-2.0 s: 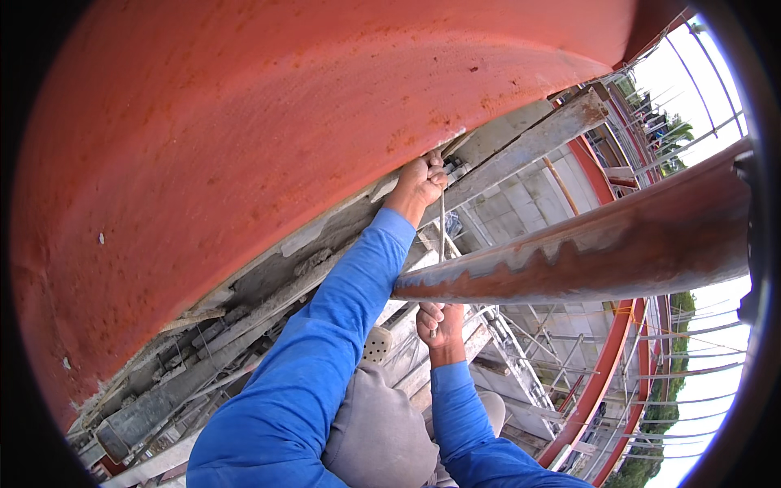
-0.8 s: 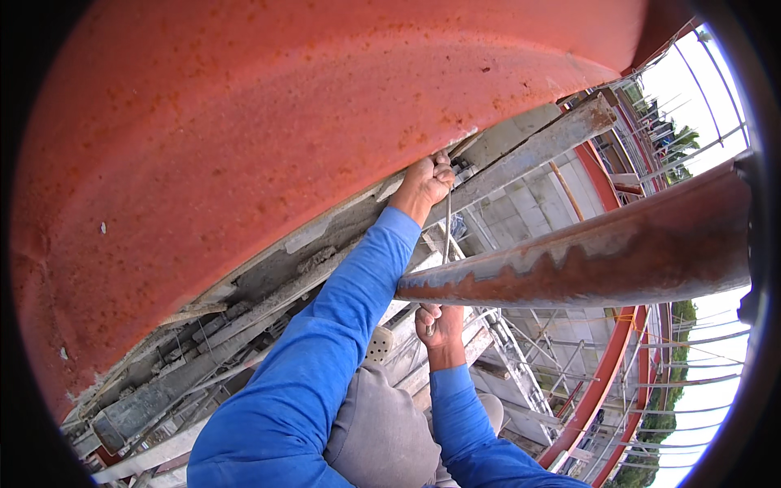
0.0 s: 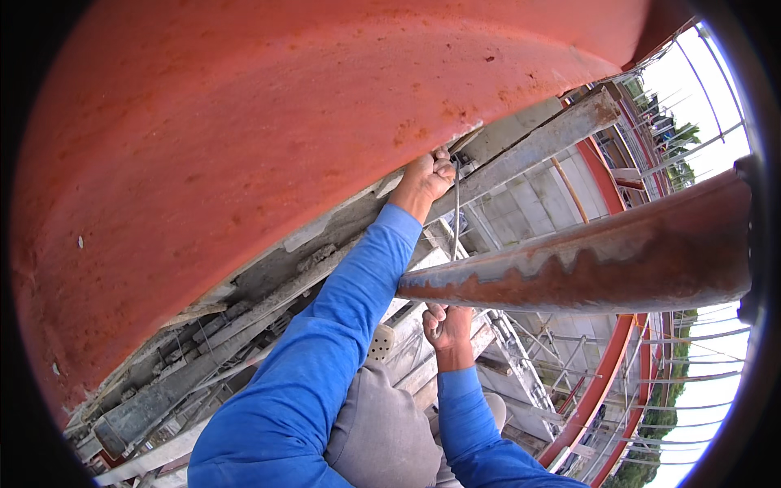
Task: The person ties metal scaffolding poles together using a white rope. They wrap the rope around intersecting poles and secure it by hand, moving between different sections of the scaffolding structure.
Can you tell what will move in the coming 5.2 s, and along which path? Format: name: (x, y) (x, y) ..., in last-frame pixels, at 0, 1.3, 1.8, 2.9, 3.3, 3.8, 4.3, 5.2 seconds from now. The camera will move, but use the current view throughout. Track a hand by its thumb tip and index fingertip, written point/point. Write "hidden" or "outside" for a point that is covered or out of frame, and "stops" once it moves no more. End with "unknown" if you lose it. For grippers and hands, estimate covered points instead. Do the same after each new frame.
metal tying hook with loop handle: (455, 250) (461, 248) (460, 251) (455, 268) (458, 250) (458, 245) (452, 253) (449, 263)
left hand: (437, 146)/(443, 145) (443, 152)/(447, 158) (443, 152)/(441, 155) (437, 150)/(440, 152) (431, 144)/(433, 145) (420, 140)/(426, 142) stops
right hand: (465, 282)/(443, 281) (467, 282)/(450, 288) (472, 277)/(448, 285) (454, 275)/(444, 283) (454, 268)/(444, 277) (453, 250)/(446, 262) (444, 259)/(435, 273) (440, 277)/(429, 286)

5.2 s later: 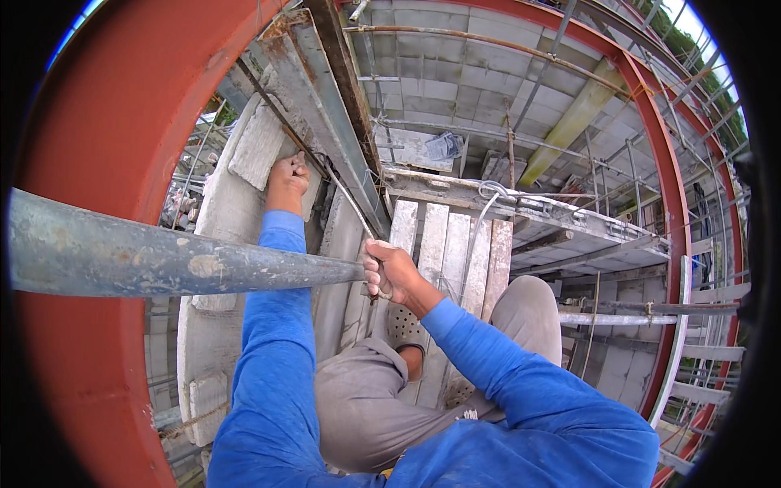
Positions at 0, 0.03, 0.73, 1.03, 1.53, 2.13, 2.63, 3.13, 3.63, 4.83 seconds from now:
metal tying hook with loop handle: (365, 224) (365, 223) (370, 226) (382, 220) (388, 199) (372, 222) (360, 236) (375, 219) (383, 212) (374, 209)
left hand: (295, 158)/(301, 153) (295, 158)/(301, 152) (305, 154)/(307, 153) (307, 158)/(308, 159) (319, 155)/(324, 153) (315, 155)/(320, 155) (315, 154)/(322, 149) (298, 181)/(289, 174) (300, 185)/(285, 177) (305, 168)/(289, 169)
right hand: (368, 240)/(366, 253) (369, 239)/(367, 252) (381, 238)/(384, 253) (395, 232)/(399, 248) (401, 221)/(412, 233) (398, 254)/(391, 221) (374, 259)/(363, 260) (397, 249)/(406, 255) (392, 249)/(401, 247) (394, 246)/(397, 240)

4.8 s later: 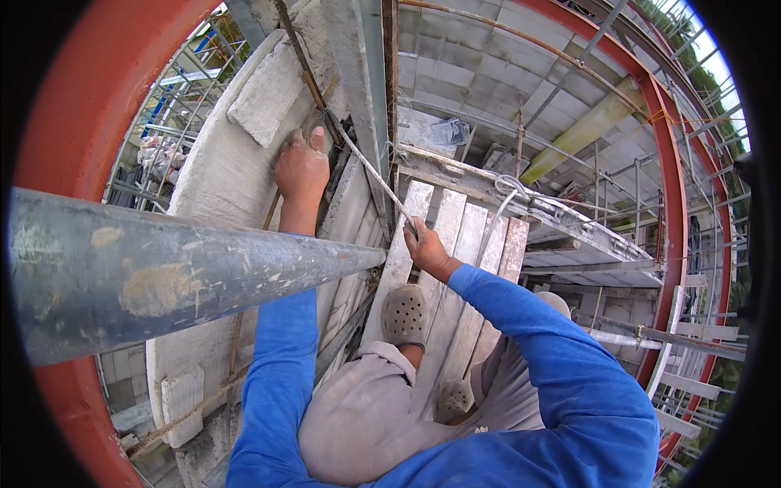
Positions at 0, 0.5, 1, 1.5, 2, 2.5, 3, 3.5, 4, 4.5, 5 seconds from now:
metal tying hook with loop handle: (386, 189) (374, 189) (388, 172) (391, 172) (476, 232) (468, 247) (445, 247) (441, 266) (433, 268) (435, 262) (443, 258)
thin tie wire: hidden hidden hidden hidden (449, 281) (450, 278) (433, 272) (441, 277) (430, 272) (428, 268) (435, 276)
left hand: (316, 132)/(296, 131) (323, 118)/(312, 131) (317, 118)/(308, 128) (298, 243)/(298, 240) (433, 307)/(433, 308) (426, 298)/(427, 299) (418, 259)/(429, 264) (434, 271)/(435, 276) (419, 262)/(426, 271) (428, 265)/(425, 269) (418, 261)/(428, 269)
right hand: (403, 234)/(407, 227) (384, 231)/(393, 243) (409, 203)/(417, 206) (408, 205)/(412, 213) (466, 264)/(471, 265) (466, 280)/(468, 279) (436, 285)/(439, 289) (431, 293)/(430, 297) (421, 295)/(417, 291) (432, 288)/(437, 289) (437, 285)/(440, 281)

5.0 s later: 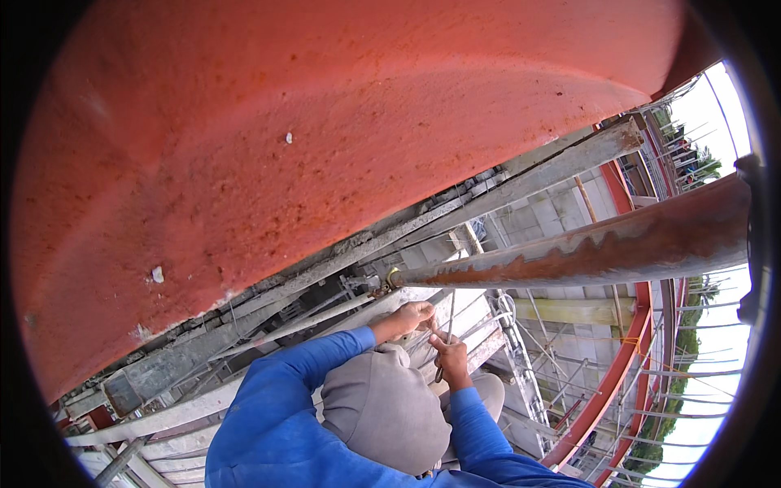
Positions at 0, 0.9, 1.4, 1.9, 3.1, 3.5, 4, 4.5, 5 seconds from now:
metal tying hook with loop handle: (450, 320) (469, 314) (476, 305) (468, 307) (468, 280) (476, 275) (468, 276) stops
thin tie wire: (436, 328) (438, 335) (439, 333) (433, 336) (467, 182) (464, 181) (472, 179) hidden hidden
left hand: (435, 308)/(435, 319) (436, 335)/(434, 340) (429, 331)/(438, 337) (425, 326)/(428, 333) (463, 196)/(469, 194) (468, 196)/(471, 194) (478, 192)/(482, 193) (467, 194)/(455, 170) (476, 197)/(466, 178)
right hand: (432, 335)/(433, 334) (448, 323)/(447, 327) (453, 316)/(452, 314) (444, 324)/(444, 323) (468, 316)/(462, 309) (478, 312)/(471, 306) (468, 313)/(465, 304) (471, 313)/(467, 305) (467, 314)/(460, 309)

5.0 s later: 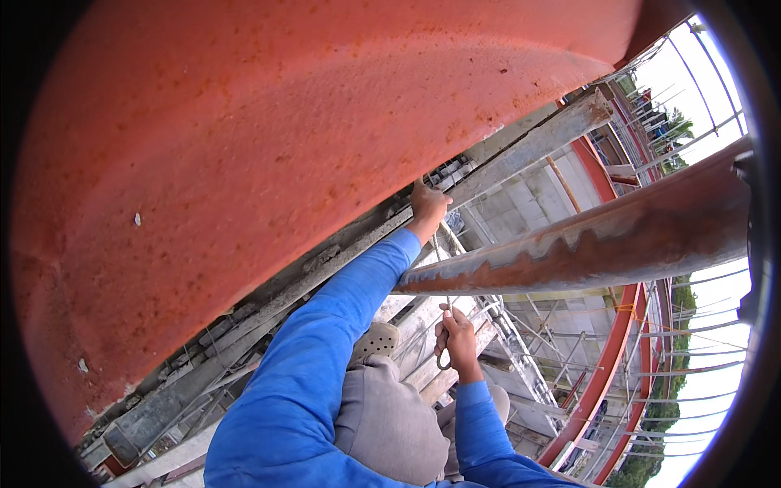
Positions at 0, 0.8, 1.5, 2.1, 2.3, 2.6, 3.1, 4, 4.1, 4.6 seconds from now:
metal tying hook with loop handle: (442, 272) (428, 251) (441, 261) (441, 265) (439, 270) (442, 273) (441, 280) (443, 285) (448, 288) (460, 293)
left hand: (439, 191)/(427, 173) (414, 172)/(414, 157) (429, 194)/(432, 192) (423, 193)/(426, 191) (426, 196)/(417, 185) (427, 197)/(415, 183) (425, 199)/(409, 183) (423, 194)/(419, 197) (427, 196)/(420, 193) (427, 201)/(417, 188)
right hand: (447, 313)/(440, 308) (425, 286)/(418, 299) (439, 295)/(432, 309) (441, 300)/(434, 306) (443, 305)/(435, 303) (444, 311)/(437, 307) (448, 319)/(441, 315) (449, 322)/(443, 319) (451, 322)/(444, 320) (461, 325)/(454, 322)

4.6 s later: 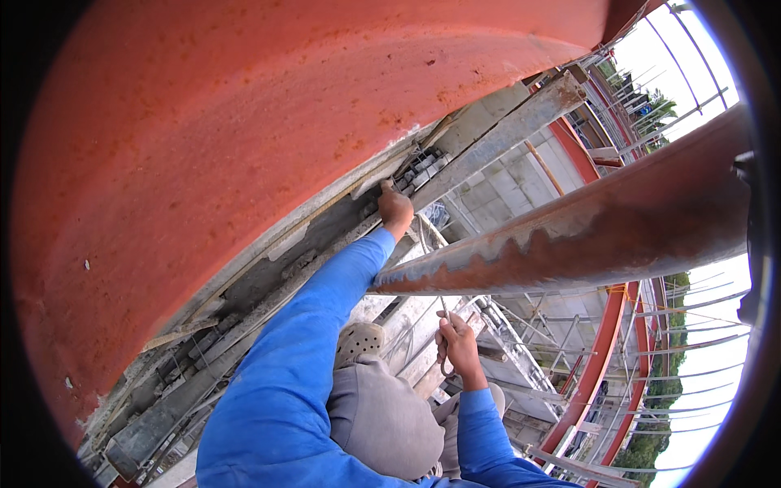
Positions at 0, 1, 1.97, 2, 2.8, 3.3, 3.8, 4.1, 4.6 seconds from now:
metal tying hook with loop handle: (438, 285) (425, 287) (394, 244) (394, 244) (395, 240) (401, 248) (413, 260) (404, 254) (415, 250)
left hand: (398, 194)/(387, 181) (376, 189)/(379, 189) (359, 183)/(361, 181) (358, 183)/(360, 180) (361, 181)/(362, 175) (358, 181)/(361, 174) (363, 181)/(360, 181) (350, 166)/(352, 169) (374, 178)/(378, 179)
right hand: (441, 318)/(435, 315) (428, 316)/(421, 312) (390, 246)/(393, 242) (392, 246)/(392, 243) (391, 250)/(395, 244) (399, 253)/(397, 250) (405, 267)/(401, 275) (397, 265)/(401, 275) (407, 266)/(410, 274)

